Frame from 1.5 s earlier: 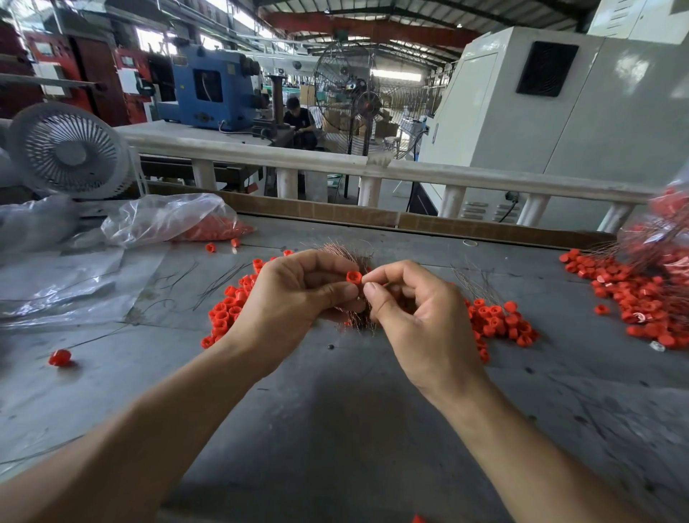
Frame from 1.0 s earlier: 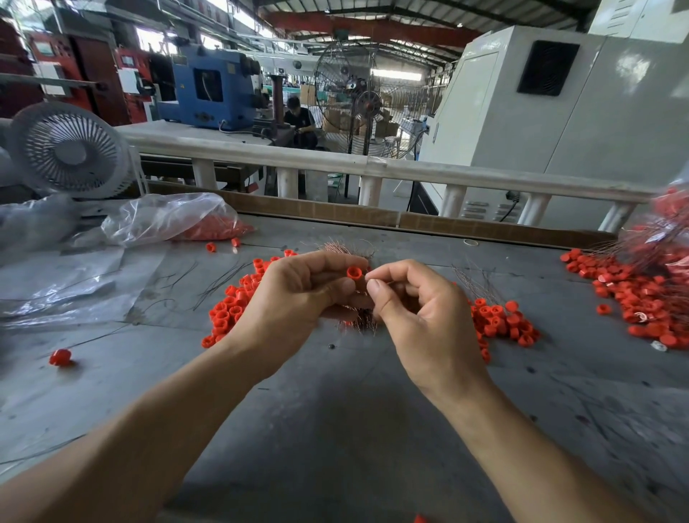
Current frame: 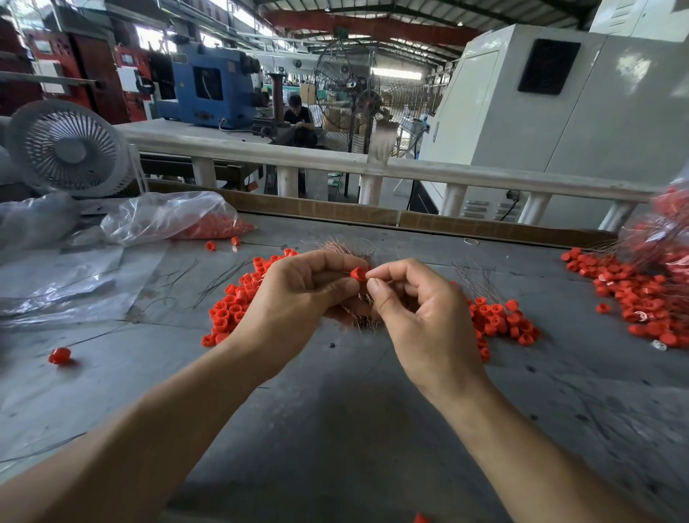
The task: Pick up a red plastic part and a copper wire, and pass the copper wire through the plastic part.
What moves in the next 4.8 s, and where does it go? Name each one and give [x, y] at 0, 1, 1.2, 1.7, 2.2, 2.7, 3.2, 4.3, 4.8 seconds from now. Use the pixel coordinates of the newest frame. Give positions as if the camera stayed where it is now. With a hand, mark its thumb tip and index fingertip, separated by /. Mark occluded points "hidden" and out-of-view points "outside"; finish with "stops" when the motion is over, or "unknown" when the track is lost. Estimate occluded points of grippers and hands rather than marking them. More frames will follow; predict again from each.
left hand: [353, 286]/[365, 269] [347, 285]/[364, 276] [345, 288]/[364, 280] [344, 291]/[363, 278] [345, 289]/[365, 276] [348, 293]/[368, 279] [348, 284]/[367, 277] [348, 280]/[363, 273] [353, 272]/[369, 268]
right hand: [371, 280]/[367, 279] [366, 290]/[362, 293] [365, 294]/[361, 300] [365, 292]/[361, 295] [367, 289]/[364, 294] [368, 292]/[367, 299] [371, 289]/[369, 297] [379, 289]/[370, 271] [386, 304]/[376, 253]

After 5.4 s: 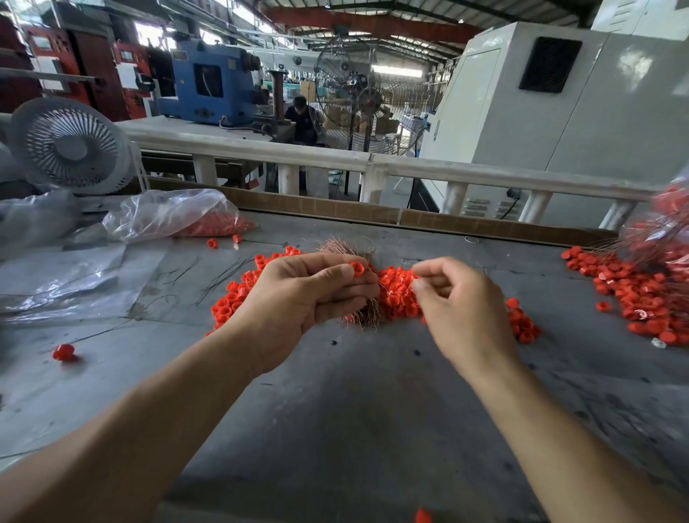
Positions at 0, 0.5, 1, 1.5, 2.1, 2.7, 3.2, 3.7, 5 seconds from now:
red plastic cup-shaped part: [357, 269] [359, 271] [361, 274] [365, 279] [366, 281] [367, 284] [366, 285] [368, 288] [369, 283]
thin copper wire: [363, 283] [363, 285] [365, 287] [367, 291] [368, 293] stops
red plastic insert cap: hidden hidden hidden [395, 276] [387, 272] [371, 278] [368, 282] [369, 286] [370, 280]
left hand: [352, 270]/[365, 264] [351, 274]/[366, 269] [353, 276]/[368, 272] [356, 280]/[370, 275] [358, 282]/[372, 275] [360, 284]/[373, 278] [360, 287]/[375, 283] [361, 291]/[376, 287] [360, 284]/[373, 287]
right hand: [417, 279]/[411, 271] [409, 306]/[413, 300] [421, 296]/[420, 295] [399, 281]/[391, 273] [382, 276]/[390, 275] [375, 285]/[373, 278] [374, 291]/[370, 285] [375, 294]/[369, 289] [373, 289]/[370, 281]

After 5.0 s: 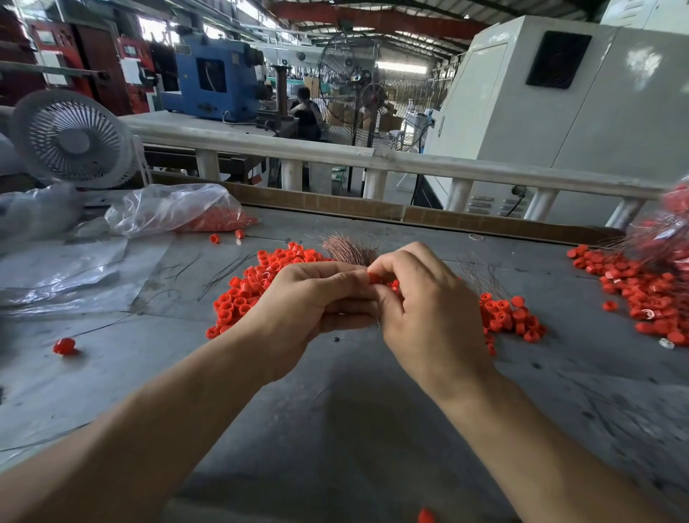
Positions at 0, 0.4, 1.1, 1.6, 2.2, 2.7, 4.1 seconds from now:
red plastic cup-shaped part: [374, 278] [375, 277] [372, 275] [365, 286] [357, 290] [473, 279] hidden
thin copper wire: [367, 291] [368, 291] [360, 291] [351, 291] [329, 255] [477, 269] hidden
red plastic insert cap: [375, 276] [376, 274] [373, 274] [366, 285] [358, 289] [474, 278] hidden
left hand: [365, 280]/[378, 283] [362, 276]/[377, 289] [359, 273]/[371, 271] [353, 257]/[366, 274] [342, 261]/[349, 274] [342, 279]/[356, 278] [341, 296]/[353, 283]
right hand: [378, 285]/[375, 277] [376, 277]/[382, 280] [368, 280]/[373, 266] [360, 290]/[361, 273] [355, 300]/[354, 287] [470, 278]/[469, 271] [374, 297]/[379, 289]

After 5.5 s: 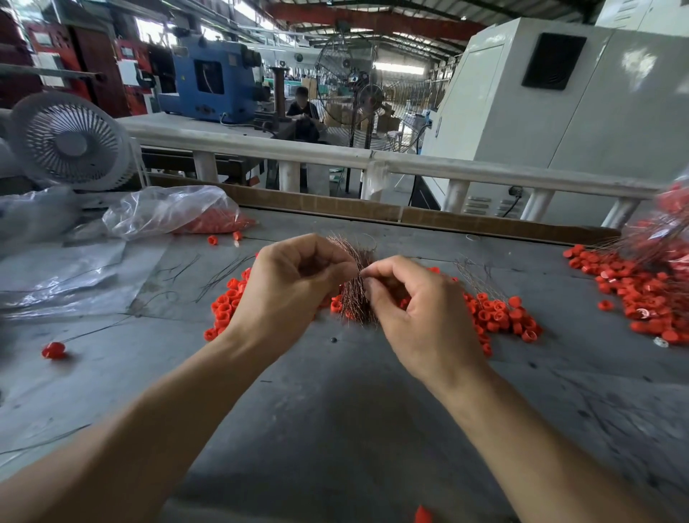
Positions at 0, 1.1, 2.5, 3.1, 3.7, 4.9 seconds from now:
red plastic cup-shaped part: hidden hidden [355, 274] [358, 275] [363, 273] [369, 275]
thin copper wire: [360, 273] [358, 267] [371, 280] [369, 286] [370, 287] [375, 286]
left hand: [352, 272]/[351, 271] [312, 258]/[314, 262] [355, 289]/[363, 267] [360, 291]/[355, 271] [358, 291]/[357, 270] [354, 282]/[368, 267]
right hand: [369, 280]/[362, 277] [395, 277]/[389, 283] [381, 276]/[377, 280] [374, 279]/[371, 281] [375, 279]/[372, 283] [379, 281]/[377, 288]

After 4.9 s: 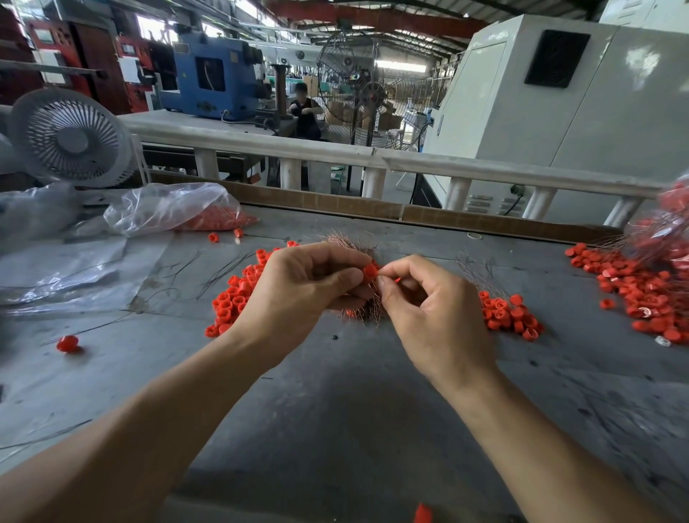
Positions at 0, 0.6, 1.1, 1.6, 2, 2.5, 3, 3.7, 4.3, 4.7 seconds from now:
red plastic cup-shaped part: [369, 272] [365, 273] [363, 268] [367, 263] [366, 264] [366, 268] [367, 273] [369, 281] [361, 272] [336, 246]
thin copper wire: [375, 284] [369, 288] [370, 285] [368, 287] [374, 287] [377, 290] [375, 295] [375, 303] [371, 295] [344, 263]
left hand: [354, 279]/[368, 264] [350, 280]/[367, 258] [351, 273]/[369, 262] [357, 270]/[373, 260] [358, 268]/[371, 264] [356, 274]/[370, 267] [356, 278]/[370, 272] [357, 286]/[372, 282] [350, 277]/[364, 273] [326, 252]/[338, 247]
right hand: [379, 278]/[377, 285] [374, 283]/[371, 289] [383, 277]/[371, 276] [381, 290]/[369, 256] [379, 296]/[359, 265] [382, 293]/[366, 279] [380, 299]/[360, 294] [377, 309]/[360, 313] [380, 299]/[362, 298] [410, 291]/[403, 295]

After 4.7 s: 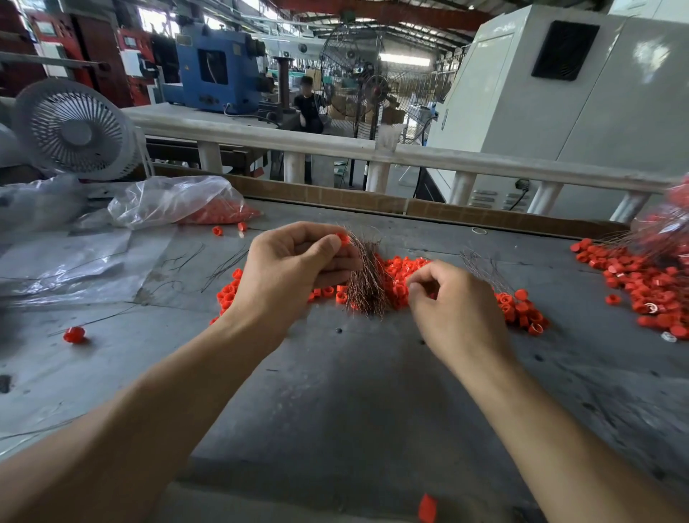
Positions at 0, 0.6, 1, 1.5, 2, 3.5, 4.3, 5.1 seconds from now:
red plastic cup-shaped part: [342, 238] [337, 234] [342, 238] [355, 249] [359, 249] [367, 253] [374, 261] [375, 265]
thin copper wire: [350, 256] [346, 252] [349, 256] [361, 266] [364, 267] [370, 270] [372, 279] [373, 283]
red plastic insert cap: hidden [426, 291] [407, 283] [378, 271] [379, 267] [394, 255] [378, 259] [377, 262]
left hand: [332, 245]/[344, 239] [329, 241]/[341, 235] [332, 246]/[344, 240] [346, 253]/[358, 248] [351, 255]/[360, 248] [359, 259]/[370, 251] [365, 270]/[382, 259] [365, 271]/[382, 261]
right hand: [416, 284]/[409, 289] [415, 295]/[413, 281] [415, 293]/[415, 303] [382, 277]/[384, 279] [379, 272]/[380, 276] [391, 262]/[393, 255] [381, 266]/[377, 254] [385, 269]/[382, 267]

